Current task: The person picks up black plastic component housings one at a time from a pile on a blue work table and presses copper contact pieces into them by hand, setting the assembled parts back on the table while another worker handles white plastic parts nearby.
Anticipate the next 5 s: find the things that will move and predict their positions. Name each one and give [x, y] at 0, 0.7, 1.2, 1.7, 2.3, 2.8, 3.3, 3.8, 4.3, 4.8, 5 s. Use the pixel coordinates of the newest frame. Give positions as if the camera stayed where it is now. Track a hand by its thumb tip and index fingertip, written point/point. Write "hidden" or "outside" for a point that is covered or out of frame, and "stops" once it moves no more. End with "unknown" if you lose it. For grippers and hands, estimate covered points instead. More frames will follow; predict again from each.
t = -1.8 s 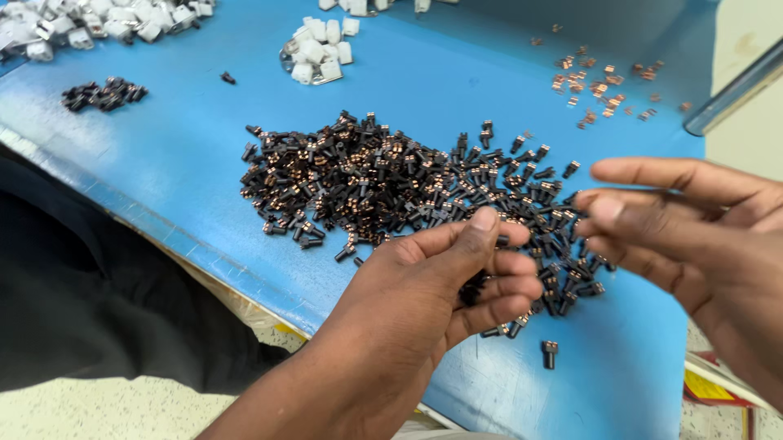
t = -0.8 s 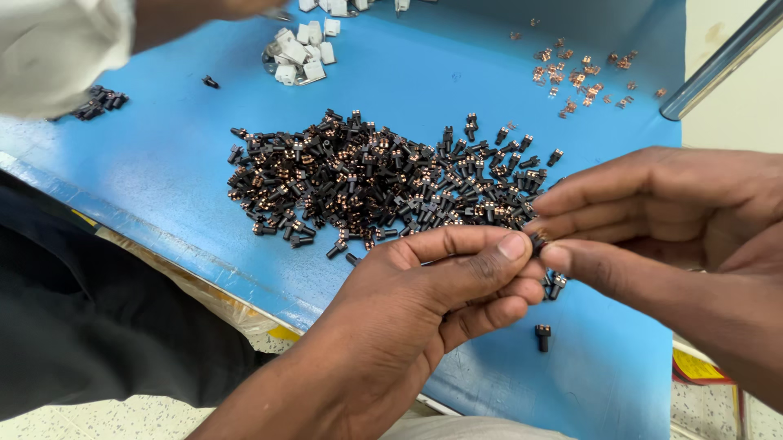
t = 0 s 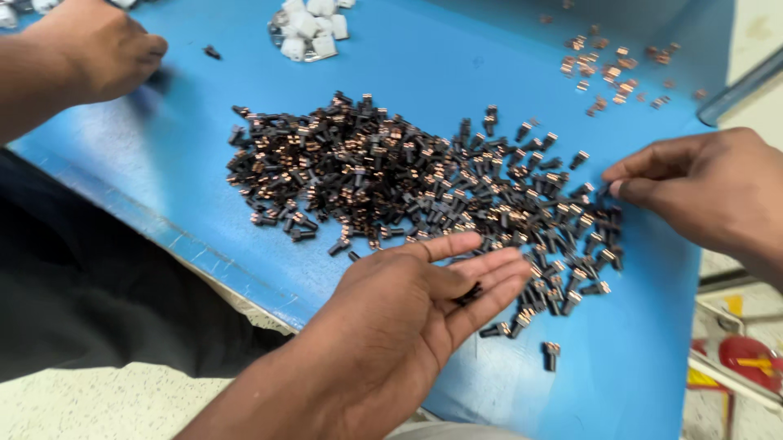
small handful of black housings: [470, 293] [439, 290] hidden hidden hidden hidden hidden hidden hidden hidden hidden
black plastic housing: [604, 189] [579, 162] hidden hidden hidden hidden hidden hidden hidden hidden hidden
black plastic housing: hidden hidden [566, 272] [567, 295] [563, 242] [617, 203] hidden hidden hidden hidden hidden
black plastic housing: hidden hidden hidden hidden hidden hidden hidden [567, 225] [555, 235] [632, 181] hidden
copper contact piece: hidden [566, 98] [566, 249] [557, 280] hidden hidden hidden hidden hidden hidden hidden
copper contact piece: hidden hidden hidden hidden hidden [602, 106] [605, 148] [582, 220] hidden hidden hidden
left hand: [462, 267]/[480, 242] [460, 235]/[487, 223] [529, 238]/[560, 237] [533, 267]/[556, 277] [515, 242]/[520, 276] [456, 260]/[465, 226] [492, 216]/[508, 218] [524, 229]/[550, 222] [514, 236]/[538, 240] [540, 168]/[541, 173] outside
right hand: [628, 186]/[622, 176] [569, 97]/[571, 99] [614, 263]/[600, 249] [581, 273]/[564, 249] [599, 235]/[586, 228] [612, 110]/[629, 116] [629, 147]/[620, 150] [608, 243]/[613, 188] [571, 254]/[572, 215] [631, 174]/[627, 174] [610, 165]/[605, 169]

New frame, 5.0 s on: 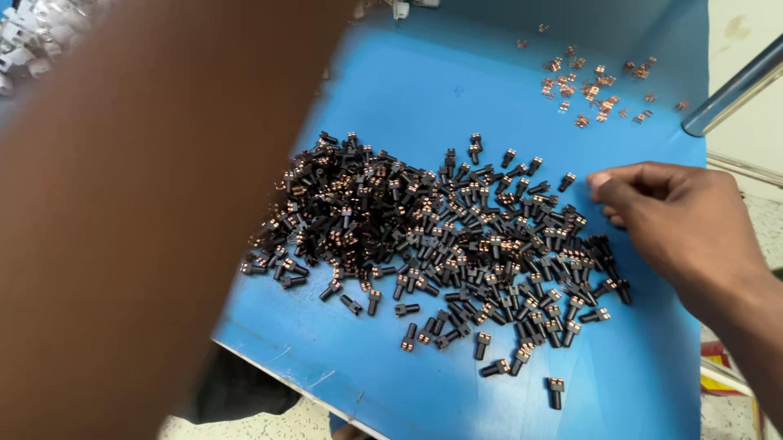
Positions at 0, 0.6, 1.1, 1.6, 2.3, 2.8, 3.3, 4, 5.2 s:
large handful of black housings: hidden hidden hidden [457, 289] [481, 320] [469, 342] [434, 317] [448, 348] [458, 362]
black plastic housing: hidden hidden hidden hidden [560, 259] [541, 265] [486, 243] [515, 261] [575, 242]
left hand: [435, 29]/[425, 14] [238, 31]/[245, 9] outside [404, 226]/[478, 215] [499, 263]/[529, 240] [509, 269]/[536, 274] [467, 234]/[493, 246] [482, 272]/[508, 271] [502, 279]/[526, 305]
right hand: [599, 184]/[594, 188] [616, 176]/[607, 182] [619, 177]/[609, 181] [708, 165]/[703, 161] [569, 286]/[559, 255] [580, 261]/[556, 217] [636, 118]/[635, 87] [617, 154]/[619, 142] [599, 235]/[587, 243]

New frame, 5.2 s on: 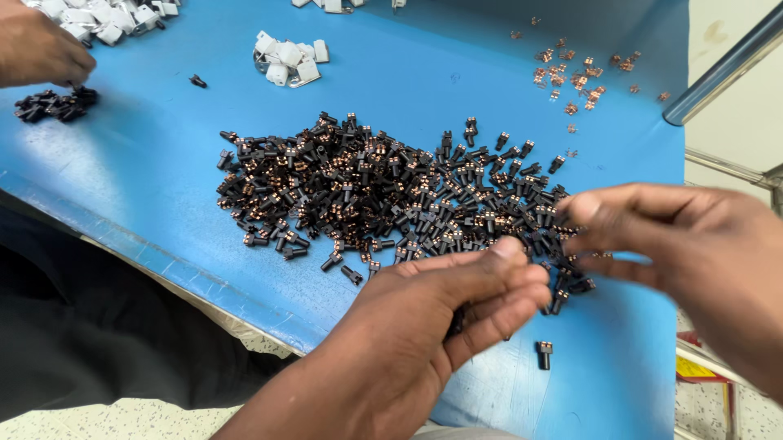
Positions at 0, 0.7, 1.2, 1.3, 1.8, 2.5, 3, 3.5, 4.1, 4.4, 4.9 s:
large handful of black housings: [456, 321] [448, 298] [463, 312] [461, 314] [461, 312] [474, 326] [456, 334] [454, 305] [450, 295] [454, 297] [470, 357]
black plastic housing: hidden [500, 232] [543, 229] [540, 237] [520, 249] [556, 252] [537, 274] [584, 207] hidden hidden hidden
black plastic housing: hidden hidden hidden hidden hidden hidden hidden hidden hidden [486, 248] [540, 303]
copper contact piece: [571, 153] [571, 153] [595, 195] [587, 206] [588, 222] [562, 245] hidden hidden hidden hidden hidden
copper contact piece: hidden hidden [573, 130] [573, 130] [573, 130] [573, 130] [573, 130] [573, 130] [571, 132] [599, 171] [568, 278]
left hand: [499, 242]/[520, 270] [473, 210]/[497, 240] [500, 230]/[529, 236] [510, 227]/[538, 233] [498, 211]/[527, 243] [525, 241]/[558, 252] [507, 264]/[531, 271] [461, 230]/[496, 265] [472, 216]/[496, 246] [471, 228]/[506, 229] [497, 250]/[522, 284]
right hand: [587, 210]/[575, 220] [576, 154]/[586, 157] [631, 197]/[622, 172] [621, 211]/[605, 190] [635, 222]/[608, 214] [603, 232]/[579, 224] [563, 250]/[538, 253] [595, 209]/[588, 209] [577, 126]/[587, 131] [629, 163]/[608, 177] [606, 255]/[573, 252]

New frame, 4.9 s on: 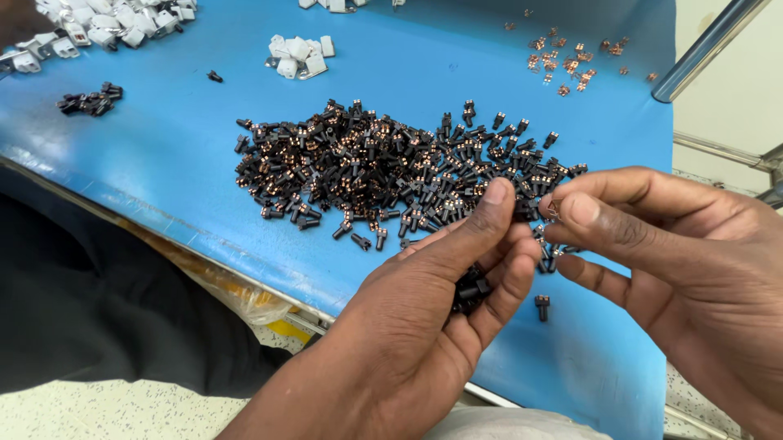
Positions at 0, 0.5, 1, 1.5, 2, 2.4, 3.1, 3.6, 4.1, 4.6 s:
large handful of black housings: [470, 290] [465, 279] [462, 267] [439, 246] [445, 259] [433, 289] [505, 414] [514, 373] [436, 287] [449, 216]
black plastic housing: [524, 210] [514, 192] [596, 158] [596, 165] stops
black plastic housing: hidden hidden hidden hidden hidden hidden hidden hidden [484, 220] [501, 166]
copper contact piece: [553, 210] [516, 194] hidden hidden hidden hidden hidden hidden hidden hidden
left hand: [491, 191]/[514, 223] [477, 184]/[502, 209] [462, 221]/[489, 214] [437, 170]/[463, 203] [450, 196]/[479, 198] [440, 225]/[459, 225] [499, 336]/[500, 323] [527, 298]/[533, 284] [471, 203]/[494, 215] [481, 159]/[491, 161]
right hand: [590, 198]/[562, 201] [534, 199]/[516, 184] [616, 147]/[609, 146] [582, 112]/[586, 95] [594, 131]/[598, 116] [620, 137]/[601, 129] [585, 120]/[585, 111] [616, 129]/[621, 114] [611, 122]/[623, 111] [568, 131]/[570, 126]

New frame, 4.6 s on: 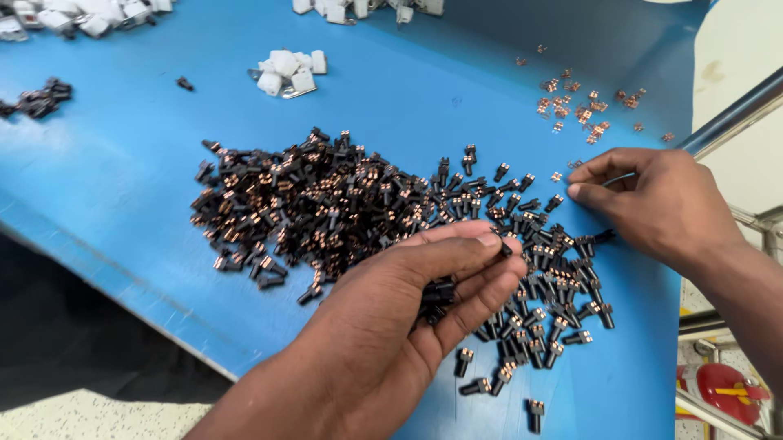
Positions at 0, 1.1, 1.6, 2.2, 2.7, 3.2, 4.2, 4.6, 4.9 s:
large handful of black housings: [437, 299] [452, 333] [448, 309] [441, 294] [426, 311] [410, 330] [428, 297] [440, 294] [433, 307]
black plastic housing: [503, 249] [559, 251] [591, 208] [571, 224] hidden hidden hidden hidden hidden
black plastic housing: hidden hidden hidden [476, 244] [535, 269] [496, 263] hidden hidden hidden
copper contact piece: [557, 176] [557, 176] [557, 176] [573, 166] [545, 253] hidden hidden hidden hidden
left hand: [480, 241]/[491, 237] [523, 267]/[546, 251] [466, 265]/[497, 254] [457, 219]/[494, 230] [501, 256]/[541, 272] [465, 257]/[492, 262] [437, 218]/[473, 246] [446, 233]/[469, 262] [468, 224]/[485, 252]
right hand: [576, 192]/[577, 184] [590, 231]/[552, 244] [597, 200]/[605, 207] [578, 165]/[580, 174] [575, 248]/[567, 232] [528, 264]/[512, 248] [608, 153]/[613, 141] [615, 194]/[616, 174] [596, 203]/[585, 175]

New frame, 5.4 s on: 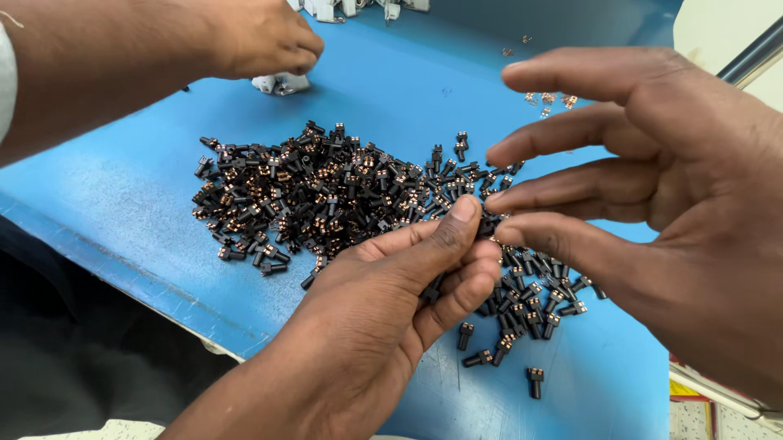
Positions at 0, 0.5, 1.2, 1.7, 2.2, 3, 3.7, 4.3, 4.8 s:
large handful of black housings: [432, 291] [432, 289] [443, 263] [445, 254] [443, 254] [452, 275] [451, 259] [455, 289] [464, 299]
black plastic housing: [488, 225] [486, 217] [486, 181] [482, 169] [481, 170] [577, 197] hidden hidden hidden
black plastic housing: hidden hidden hidden hidden hidden hidden [494, 218] [516, 218] [509, 217]
copper contact piece: [499, 216] [498, 202] [497, 178] [493, 162] hidden hidden hidden hidden hidden
copper contact piece: hidden hidden hidden hidden hidden hidden [575, 142] [544, 203] hidden
left hand: [462, 208]/[482, 243] [459, 197]/[489, 229] [455, 169]/[479, 193] [451, 153]/[477, 179] [451, 152]/[480, 181] [451, 238]/[477, 232] [480, 188]/[495, 206] [487, 208]/[522, 229] [494, 210]/[523, 250]
right hand: [526, 224]/[522, 81] [520, 214]/[546, 55] [525, 191]/[552, 42] [519, 171]/[585, 24] [523, 168]/[569, 5] [583, 187]/[601, 156] [597, 132]/[592, 134] [569, 213]/[560, 186] [534, 217]/[517, 201]

